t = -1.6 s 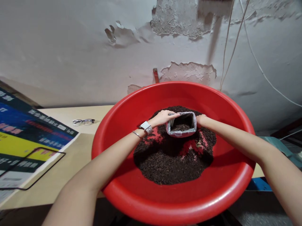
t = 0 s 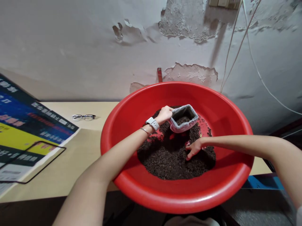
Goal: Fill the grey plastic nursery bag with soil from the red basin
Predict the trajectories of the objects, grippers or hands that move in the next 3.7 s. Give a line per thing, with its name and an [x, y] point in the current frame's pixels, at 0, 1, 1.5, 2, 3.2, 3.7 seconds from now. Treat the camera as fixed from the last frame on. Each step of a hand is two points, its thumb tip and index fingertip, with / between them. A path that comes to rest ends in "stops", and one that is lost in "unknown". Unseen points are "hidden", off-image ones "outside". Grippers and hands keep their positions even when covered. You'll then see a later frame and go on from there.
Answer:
left hand: [170, 115]/[176, 115] [175, 113]/[179, 114] [175, 112]/[178, 113] [177, 112]/[178, 113] [177, 116]/[178, 115] [177, 115]/[178, 115]

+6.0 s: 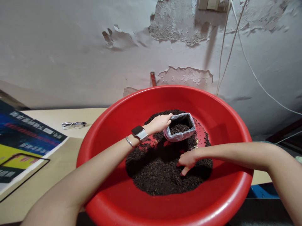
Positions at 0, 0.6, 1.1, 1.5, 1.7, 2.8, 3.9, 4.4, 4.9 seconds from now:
right hand: [181, 177]/[181, 168] [172, 123]/[173, 120] [169, 152]/[169, 145] [178, 189]/[167, 180] [187, 192]/[173, 185] [174, 122]/[175, 118] [187, 183]/[178, 169] stops

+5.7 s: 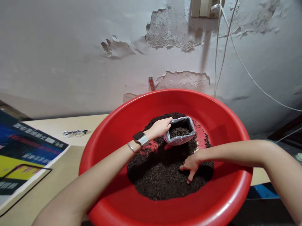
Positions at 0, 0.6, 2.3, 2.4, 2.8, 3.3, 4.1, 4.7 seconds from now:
right hand: [191, 186]/[183, 174] [169, 157]/[170, 151] unknown

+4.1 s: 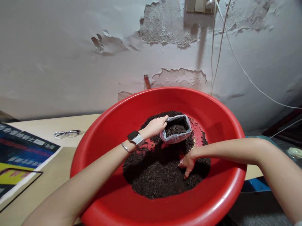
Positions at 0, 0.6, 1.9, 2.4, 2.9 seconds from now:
right hand: [182, 173]/[181, 170] [164, 164]/[167, 160] [180, 159]/[183, 158] unknown

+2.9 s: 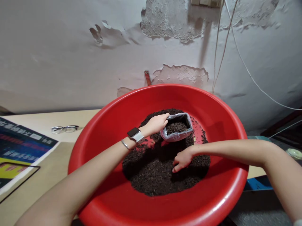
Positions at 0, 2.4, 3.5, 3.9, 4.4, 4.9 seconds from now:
right hand: [175, 174]/[179, 171] [170, 171]/[175, 167] [172, 130]/[176, 132] [177, 171]/[175, 164] [183, 182]/[177, 166] [175, 180]/[179, 171]

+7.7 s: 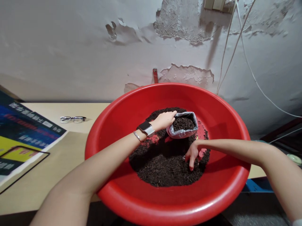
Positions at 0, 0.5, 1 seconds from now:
right hand: [190, 174]/[191, 168] [190, 169]/[189, 160] [188, 133]/[192, 135]

